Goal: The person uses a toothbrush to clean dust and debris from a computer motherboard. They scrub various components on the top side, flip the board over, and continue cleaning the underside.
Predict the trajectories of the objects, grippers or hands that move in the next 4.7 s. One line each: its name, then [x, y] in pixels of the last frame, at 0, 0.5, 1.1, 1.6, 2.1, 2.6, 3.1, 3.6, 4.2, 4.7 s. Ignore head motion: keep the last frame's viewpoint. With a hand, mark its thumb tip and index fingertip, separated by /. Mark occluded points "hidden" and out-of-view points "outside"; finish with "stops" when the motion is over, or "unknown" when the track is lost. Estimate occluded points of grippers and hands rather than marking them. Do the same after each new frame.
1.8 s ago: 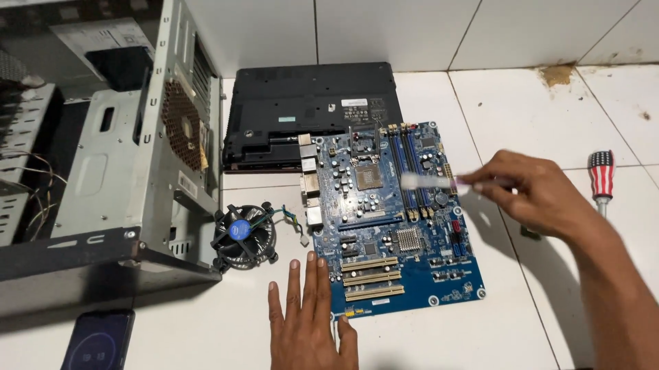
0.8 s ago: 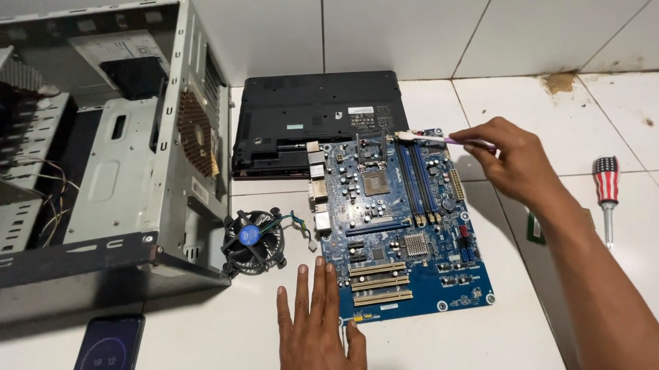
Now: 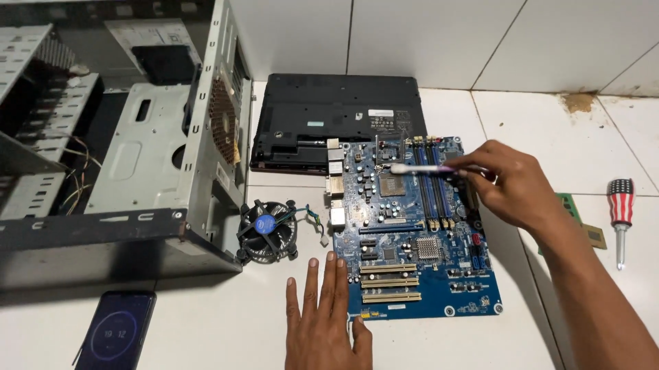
white and purple toothbrush: [440, 170] [428, 188] [438, 190] [379, 192] [355, 240] [363, 248] [375, 283] [375, 323] [436, 320] [436, 327]
left hand: [359, 324]/[342, 261] [359, 326]/[340, 261] [361, 324]/[339, 260] [359, 322]/[340, 260] [366, 337]/[338, 262] [361, 327]/[340, 263] [361, 322]/[338, 263] [362, 320]/[337, 263] [357, 328]/[340, 265] [358, 323]/[340, 264]
right hand: [465, 177]/[449, 161] [455, 193]/[435, 186] [467, 201]/[450, 192] [398, 207]/[387, 194] [359, 276]/[361, 243] [368, 295]/[368, 252] [400, 335]/[384, 288] [397, 361]/[392, 333] [473, 353]/[456, 317] [463, 350]/[452, 322]

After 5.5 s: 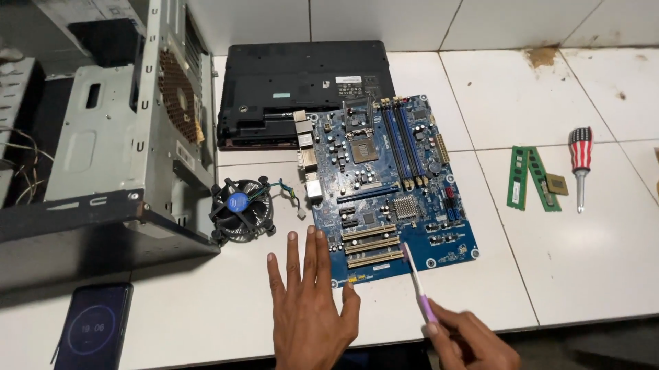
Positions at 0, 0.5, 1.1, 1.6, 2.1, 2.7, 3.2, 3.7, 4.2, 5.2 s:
white and purple toothbrush: [420, 294] [452, 268] [438, 267] [395, 258] [387, 250] [392, 212] [403, 199] [392, 198] [406, 213] [374, 200]
right hand: [425, 323]/[427, 301] [486, 297]/[474, 261] [470, 289]/[457, 260] [426, 282]/[410, 253] [425, 273]/[402, 243] [427, 231]/[406, 207] [446, 222]/[420, 195] [433, 225]/[408, 196] [413, 250]/[415, 220] [381, 235]/[383, 204]

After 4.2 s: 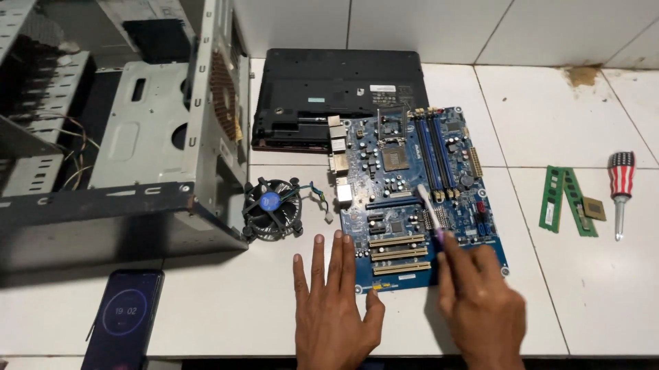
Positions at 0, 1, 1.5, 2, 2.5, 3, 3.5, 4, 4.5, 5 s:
white and purple toothbrush: [436, 226] [404, 210] [405, 216] [409, 214] [394, 212] [379, 171] [374, 156] [363, 184] [369, 215] [378, 250]
right hand: [440, 263]/[445, 233] [409, 246]/[414, 215] [409, 259]/[415, 218] [411, 252]/[420, 221] [396, 248]/[404, 223] [399, 206]/[387, 175] [382, 180]/[380, 163] [372, 207]/[368, 199] [383, 256]/[376, 215] [386, 303]/[388, 257]

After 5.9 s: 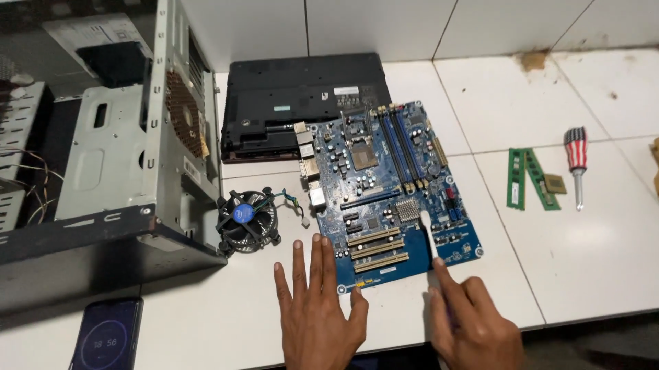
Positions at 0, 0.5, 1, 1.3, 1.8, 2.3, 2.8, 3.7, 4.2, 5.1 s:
white and purple toothbrush: [436, 255] [447, 248] [441, 242] [444, 260] [464, 275] [448, 277] [488, 269] [482, 239] [479, 241] [467, 214]
left hand: [355, 291]/[326, 240] [355, 293]/[327, 238] [352, 292]/[328, 239] [352, 291]/[327, 238] [407, 280]/[396, 231] stops
right hand: [435, 293]/[437, 260] [456, 273]/[455, 242] [452, 269]/[445, 236] [452, 287]/[446, 261] [478, 303]/[466, 279] [459, 310]/[453, 269] [504, 292]/[496, 265] [496, 275]/[491, 239] [491, 273]/[487, 243] [482, 245]/[476, 215]

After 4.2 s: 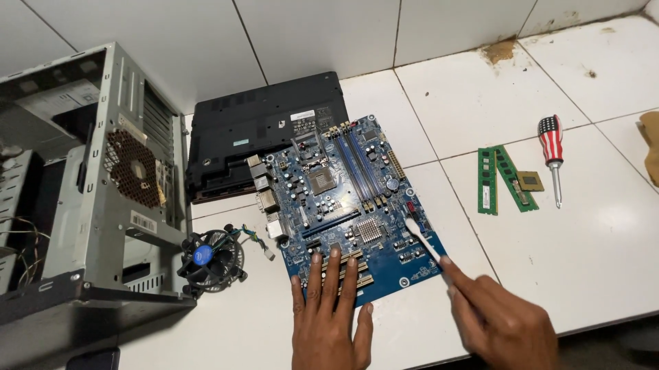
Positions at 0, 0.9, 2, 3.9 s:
white and purple toothbrush: [439, 258] [423, 230] [449, 215] [389, 158]
blue computer motherboard: [350, 217] [350, 217] [350, 217] [385, 256]
right hand: [455, 291]/[445, 260] [443, 262]/[431, 231] [467, 239]/[461, 223] [383, 174]/[375, 171]

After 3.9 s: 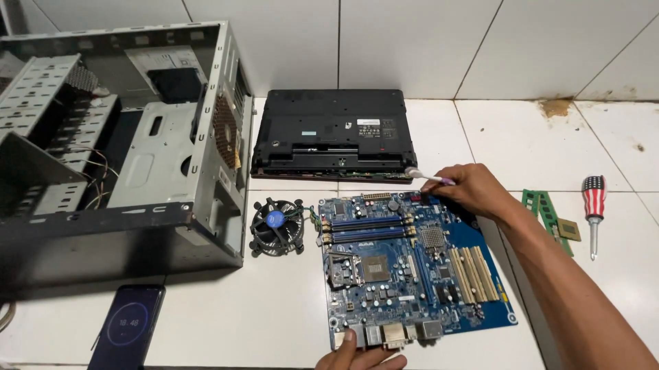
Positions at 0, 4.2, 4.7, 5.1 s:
white and purple toothbrush: [441, 180] [371, 289] [428, 272] [453, 277]
blue computer motherboard: [412, 269] [427, 230] [424, 228] [420, 226]
right hand: [431, 192]/[423, 188] [387, 343]/[373, 290] [425, 322]/[430, 284] [448, 324]/[453, 284]

